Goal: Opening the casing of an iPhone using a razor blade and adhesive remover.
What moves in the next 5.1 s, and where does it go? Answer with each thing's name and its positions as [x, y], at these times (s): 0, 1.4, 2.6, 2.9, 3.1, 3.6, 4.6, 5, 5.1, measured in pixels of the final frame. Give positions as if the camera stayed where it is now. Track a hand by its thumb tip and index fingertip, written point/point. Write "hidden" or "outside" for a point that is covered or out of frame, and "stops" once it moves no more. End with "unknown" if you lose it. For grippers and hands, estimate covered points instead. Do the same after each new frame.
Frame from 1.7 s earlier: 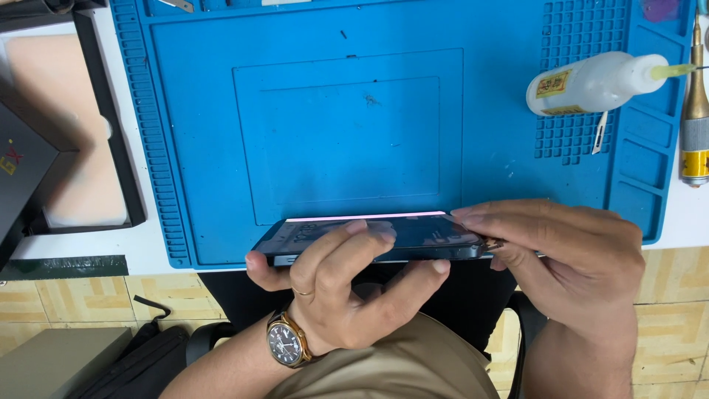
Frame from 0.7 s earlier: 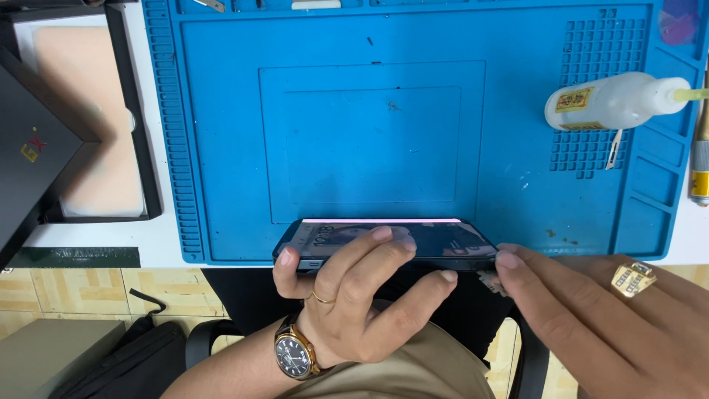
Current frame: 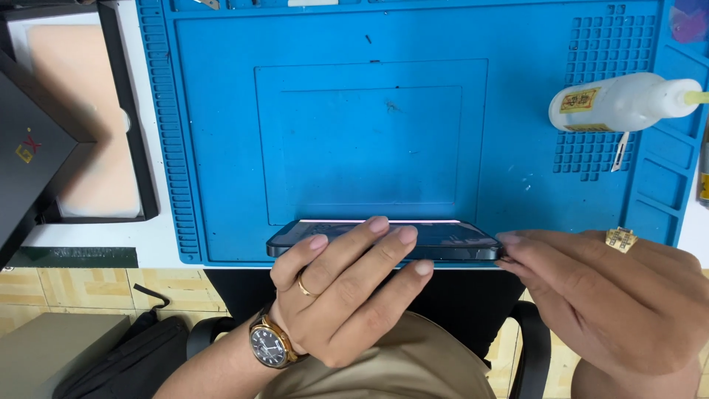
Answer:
dark blue iPhone: [382, 241] [381, 251] [370, 254] [369, 256] [370, 256] [372, 251] [403, 240] [397, 240] [393, 242]
small razor blade: [504, 259] [484, 291] [490, 288] [481, 290] [478, 289] [457, 289] [518, 271] [513, 251] [525, 254]
left hand: [409, 276]/[426, 266] [399, 287]/[444, 286] [398, 306]/[416, 296] [395, 305]/[415, 293] [396, 304]/[416, 292] [395, 302]/[418, 287] [454, 301]/[467, 294] [465, 283]/[481, 285] [462, 293]/[475, 289]
right hand: [504, 275]/[510, 246] outside/[489, 275] [504, 329]/[495, 280] [493, 324]/[490, 287] [490, 336]/[491, 285] [469, 391]/[474, 285] [525, 276]/[521, 253] [531, 272]/[515, 251] [532, 271]/[528, 241]

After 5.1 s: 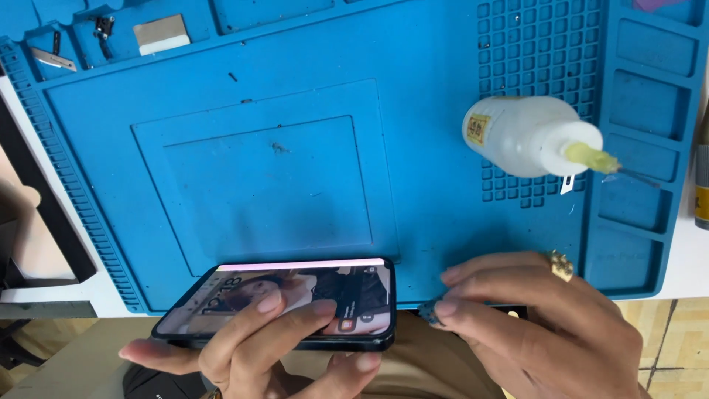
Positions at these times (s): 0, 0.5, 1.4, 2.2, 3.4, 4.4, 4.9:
dark blue iPhone: [286, 303] [281, 301] [282, 300] [269, 320] [76, 390] outside outside
small razor blade: [430, 314] [407, 334] [402, 295] [465, 286] outside outside outside
left hand: [365, 356]/[379, 352] [362, 351]/[377, 349] [348, 354]/[372, 342] [409, 351]/[404, 360] [83, 365]/outside outside outside
right hand: [440, 333]/[431, 300] [418, 348]/[408, 319] [430, 353]/[412, 297] [458, 293]/[470, 283] outside outside outside

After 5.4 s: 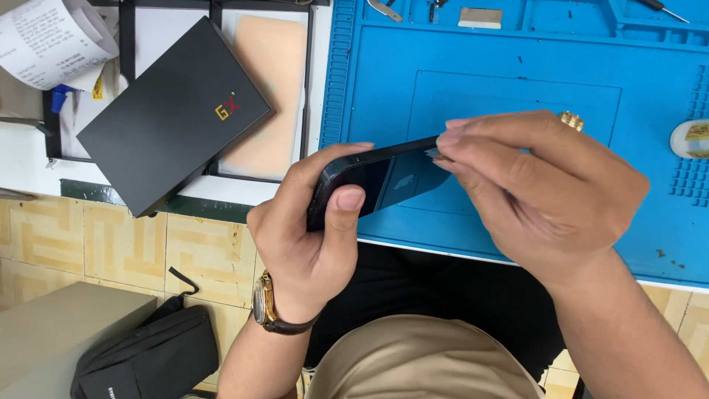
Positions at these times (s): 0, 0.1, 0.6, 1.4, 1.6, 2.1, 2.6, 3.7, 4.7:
dark blue iPhone: [382, 181] [376, 176] [370, 172] [365, 191] [369, 208] [384, 236] [437, 222] [425, 190] [425, 190]
small razor blade: [436, 155] [427, 149] [423, 152] [395, 197] [421, 206] [476, 225] [522, 241] [497, 159] [485, 159]
left hand: [351, 192]/[357, 152] [343, 187]/[354, 148] [335, 182]/[352, 143] [288, 207]/[372, 177] [307, 202]/[381, 192] [380, 280]/[402, 220] [395, 243]/[383, 216] [426, 222]/[399, 155] [426, 221]/[400, 156]
right hand: [434, 150]/[445, 149] [425, 142]/[437, 146] [422, 147]/[435, 149] [397, 190]/[404, 185] [385, 207]/[387, 188] [410, 240]/[423, 221] [524, 239]/[527, 235] [512, 162]/[502, 142] [502, 167]/[495, 145]

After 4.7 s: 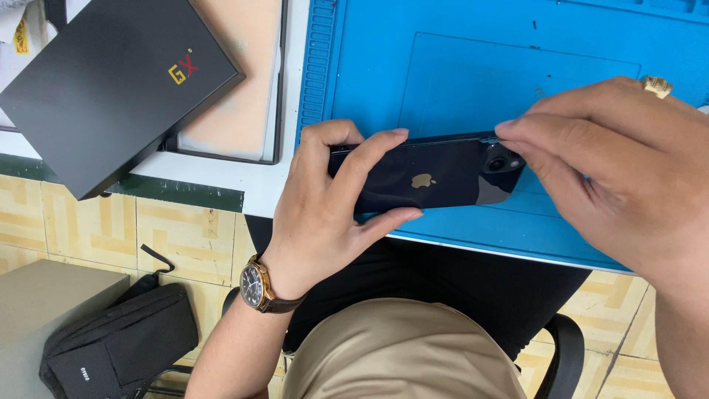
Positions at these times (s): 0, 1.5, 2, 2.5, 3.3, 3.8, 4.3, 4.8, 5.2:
dark blue iPhone: [423, 174] [427, 222] [438, 226] [447, 228] [453, 225] [447, 224] [433, 224] stops
small razor blade: [493, 140] [507, 240] [501, 252] [486, 257] [559, 257] [516, 280] [532, 254] [520, 256] [508, 255]
left hand: [422, 208]/[397, 133] [406, 238]/[414, 246] [424, 254]/[421, 249] [447, 253]/[429, 251] [439, 241]/[429, 253] [460, 250]/[455, 251] [459, 242]/[457, 248] [460, 241]/[457, 247] [455, 233]/[454, 253]
right hand: [512, 150]/[507, 124] [527, 257]/[508, 219] [521, 278]/[507, 238] [512, 295]/[501, 246] [564, 279]/[553, 230] [524, 288]/[518, 259] [547, 276]/[534, 235] [555, 306]/[528, 240] [530, 317]/[520, 245]

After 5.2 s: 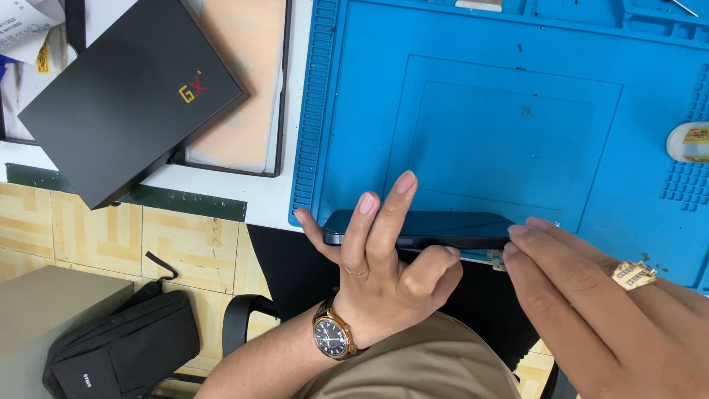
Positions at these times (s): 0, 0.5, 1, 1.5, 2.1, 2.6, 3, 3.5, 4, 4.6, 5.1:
dark blue iPhone: [421, 231] [419, 230] [425, 232] [419, 228] [420, 228] [420, 228] [420, 229] [416, 228] [416, 230] [406, 230] [408, 228]
small razor blade: [496, 260] [487, 258] [531, 266] [478, 270] [483, 269] [494, 268] [487, 268] [484, 266] [485, 270] hidden hidden
left hand: [446, 240]/[445, 258] [447, 237]/[438, 263] [449, 242]/[439, 266] [422, 245]/[416, 249] [406, 240]/[394, 251] [418, 246]/[399, 254] [439, 243]/[434, 255] [387, 243]/[373, 254] [351, 243]/[336, 252] [351, 237]/[335, 242] [356, 239]/[344, 245]
right hand: [516, 320]/[507, 251] [520, 319]/[502, 254] [536, 293]/[521, 245] [488, 277]/[481, 257] [493, 283]/[488, 258] [503, 284]/[500, 259] [496, 283]/[491, 254] [492, 277]/[490, 250] [490, 282]/[490, 257] [445, 258]/[438, 247] [422, 253]/[417, 245]

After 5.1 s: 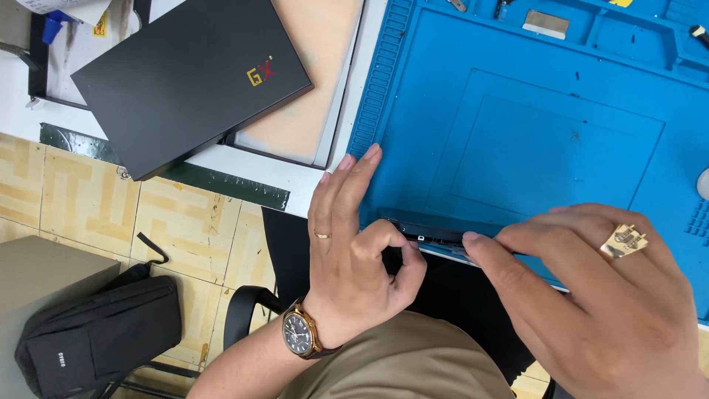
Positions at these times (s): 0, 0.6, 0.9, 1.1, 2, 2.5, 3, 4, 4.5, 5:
dark blue iPhone: [465, 231] [475, 235] [489, 236] [500, 240] [497, 219] [443, 308] [469, 350] [428, 344] [382, 308] [306, 298]
small razor blade: hidden [515, 272] [536, 276] [536, 280] [659, 311] outside outside outside hidden hidden
left hand: [406, 236]/[397, 241] [407, 239]/[402, 244] [446, 238]/[433, 240] [497, 243]/[495, 217] [468, 174]/[566, 209] [359, 243]/[512, 286] [359, 314]/[524, 303] [314, 378]/[422, 270] [286, 340]/[360, 230] [241, 340]/[269, 246]
right hand: [479, 256]/[477, 248] [514, 271]/[513, 249] [542, 282]/[537, 269] [547, 284]/[544, 278] [672, 319]/[655, 299] outside/[503, 380] outside outside/[487, 354] unknown

